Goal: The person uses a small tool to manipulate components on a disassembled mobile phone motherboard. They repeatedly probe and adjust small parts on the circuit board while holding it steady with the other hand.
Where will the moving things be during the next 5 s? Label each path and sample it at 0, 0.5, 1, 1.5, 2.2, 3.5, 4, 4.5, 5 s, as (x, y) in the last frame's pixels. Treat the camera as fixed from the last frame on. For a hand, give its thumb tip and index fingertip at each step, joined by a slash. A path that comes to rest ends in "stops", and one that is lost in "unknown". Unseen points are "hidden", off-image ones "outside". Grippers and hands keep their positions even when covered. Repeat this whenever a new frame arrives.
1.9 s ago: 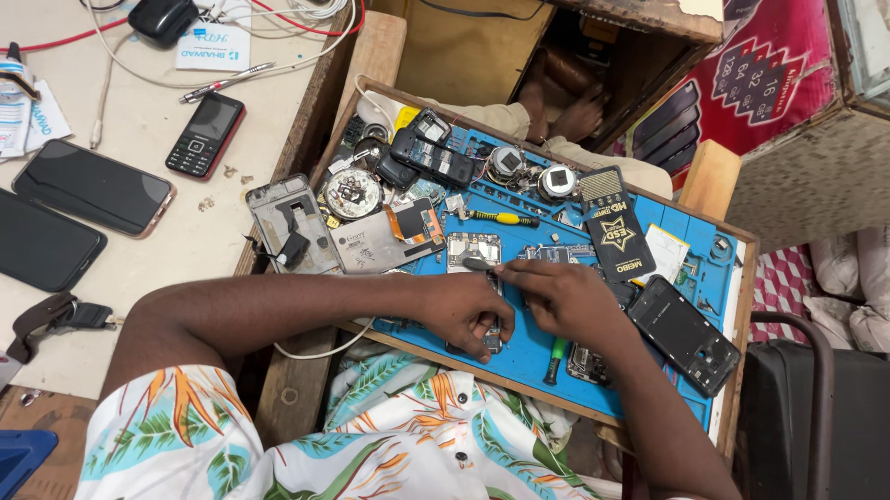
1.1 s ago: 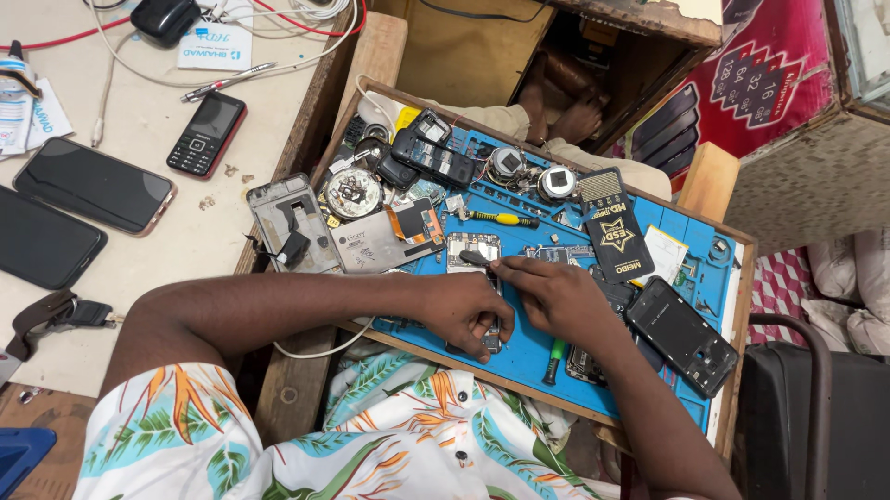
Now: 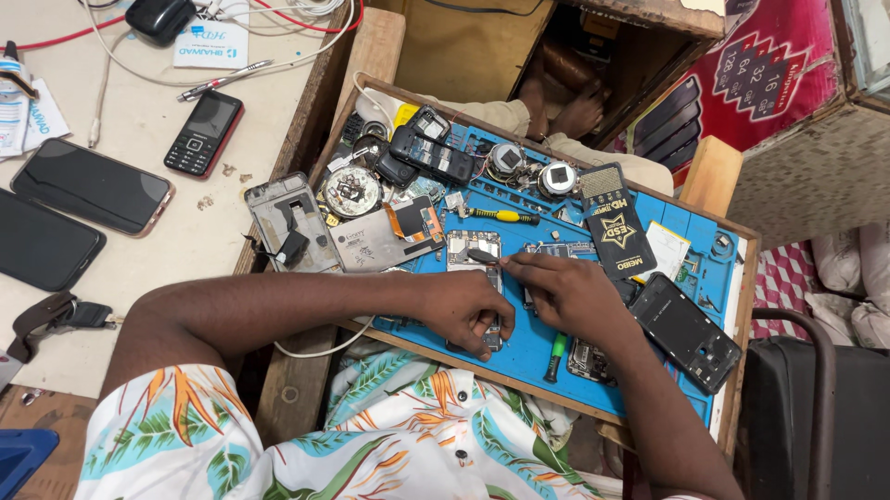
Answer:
small dark cleaning brush: (488, 258) (480, 262) (478, 258) (486, 240) (467, 254) (490, 261) stops
right hand: (535, 300)/(502, 268) (530, 295)/(497, 267) (531, 297)/(497, 266) (530, 277)/(497, 250) (513, 291)/(480, 255) (535, 295)/(505, 265) stops

